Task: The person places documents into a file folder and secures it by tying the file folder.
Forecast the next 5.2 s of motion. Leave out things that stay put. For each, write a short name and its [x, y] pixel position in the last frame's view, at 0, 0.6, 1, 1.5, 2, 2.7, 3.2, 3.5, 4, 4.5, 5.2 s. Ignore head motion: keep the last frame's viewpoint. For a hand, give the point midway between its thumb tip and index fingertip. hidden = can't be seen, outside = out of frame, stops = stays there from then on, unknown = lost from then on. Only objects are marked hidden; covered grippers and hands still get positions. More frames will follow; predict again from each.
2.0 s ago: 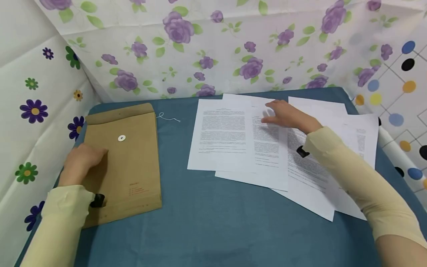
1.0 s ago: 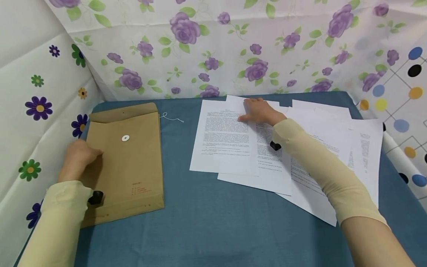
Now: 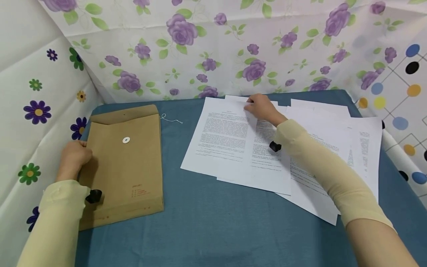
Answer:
brown string-tie file envelope: [124, 165] [125, 165] [128, 163] [131, 163] [136, 167] [143, 170] [146, 172] [146, 174] [144, 176] stops
white printed sheet: [221, 137] [229, 140] [238, 137] [253, 135] [266, 134] [268, 137] [269, 138] [268, 140] [268, 142] [265, 145] [264, 146]
left hand: [88, 152] [90, 139] [98, 131] [107, 126] [119, 124] [146, 126] [159, 130] [163, 133] [169, 129] [185, 148] [195, 170]
right hand: [243, 108] [258, 114] [269, 118] [287, 119] [299, 118] [302, 121] [303, 123] [303, 124] [301, 125] [298, 127] [297, 129]

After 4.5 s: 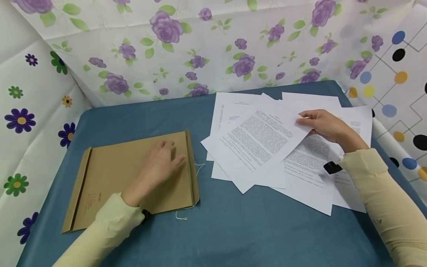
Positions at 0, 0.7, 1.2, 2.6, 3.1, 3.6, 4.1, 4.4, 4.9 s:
brown string-tie file envelope: [135, 180] [136, 181] [137, 181] [132, 169] [135, 165] stops
white printed sheet: [258, 140] [256, 142] [256, 142] [260, 138] [257, 105] [234, 83] [225, 92] [225, 113] [220, 120]
left hand: [176, 148] [187, 170] [187, 171] [170, 149] [172, 147] [178, 146] [179, 149] [178, 145] [180, 145]
right hand: [289, 121] [288, 123] [288, 123] [290, 120] [292, 99] [276, 82] [262, 88] [258, 102] [249, 114]

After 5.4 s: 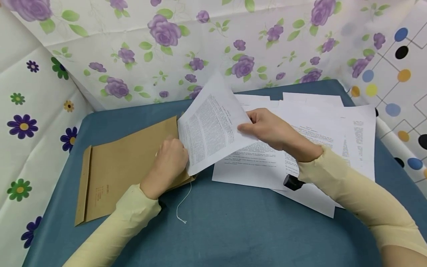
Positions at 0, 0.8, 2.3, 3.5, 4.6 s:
brown string-tie file envelope: [135, 171] [134, 171] [140, 166] [146, 162] [146, 162]
white printed sheet: [207, 131] [197, 140] [193, 145] [192, 141] hidden
right hand: [232, 128] [212, 143] [197, 150] [189, 157] [190, 164]

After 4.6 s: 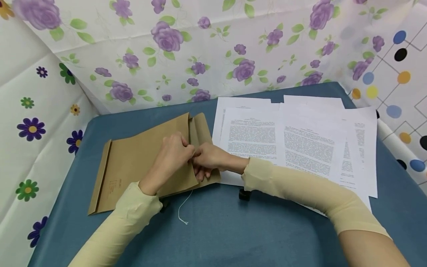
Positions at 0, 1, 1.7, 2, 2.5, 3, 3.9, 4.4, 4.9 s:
white printed sheet: [252, 144] [252, 144] [252, 144] [252, 144] [252, 144] [243, 147] [243, 149] [244, 154] [262, 138]
right hand: [192, 166] [252, 121] [256, 114] [249, 118] [243, 119] [243, 119] [246, 116] [257, 114] [284, 102]

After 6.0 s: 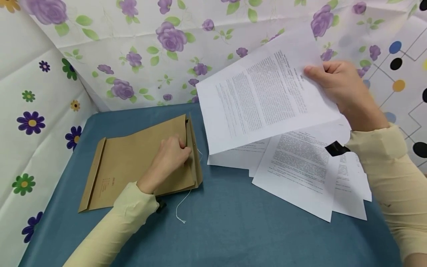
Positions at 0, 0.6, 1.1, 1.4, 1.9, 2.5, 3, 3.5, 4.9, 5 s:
white printed sheet: [268, 96] [247, 104] [243, 123] [239, 130] [235, 135] [228, 141] [219, 144] [219, 144] [199, 150] [198, 150]
right hand: [297, 77] [276, 88] [269, 100] [263, 103] [260, 111] [254, 123] [250, 132] [251, 132] [225, 140] [220, 140]

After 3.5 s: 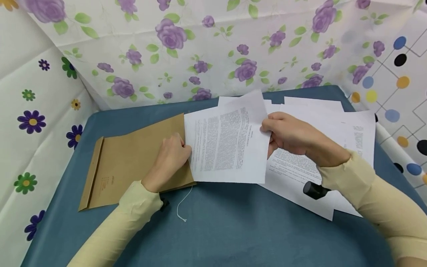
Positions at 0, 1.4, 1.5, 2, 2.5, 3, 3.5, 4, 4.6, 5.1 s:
brown string-tie file envelope: [142, 161] [146, 162] [146, 162] [146, 162] [148, 162] [148, 162] stops
white printed sheet: [219, 142] [200, 148] [198, 148] [198, 150] [198, 150] [199, 153] [202, 149] [200, 151] stops
left hand: [180, 149] [185, 150] [185, 151] [186, 150] stops
right hand: [252, 131] [225, 138] [221, 139] [207, 144] [197, 144] [196, 146] [204, 149] [198, 154] [194, 155] [199, 149]

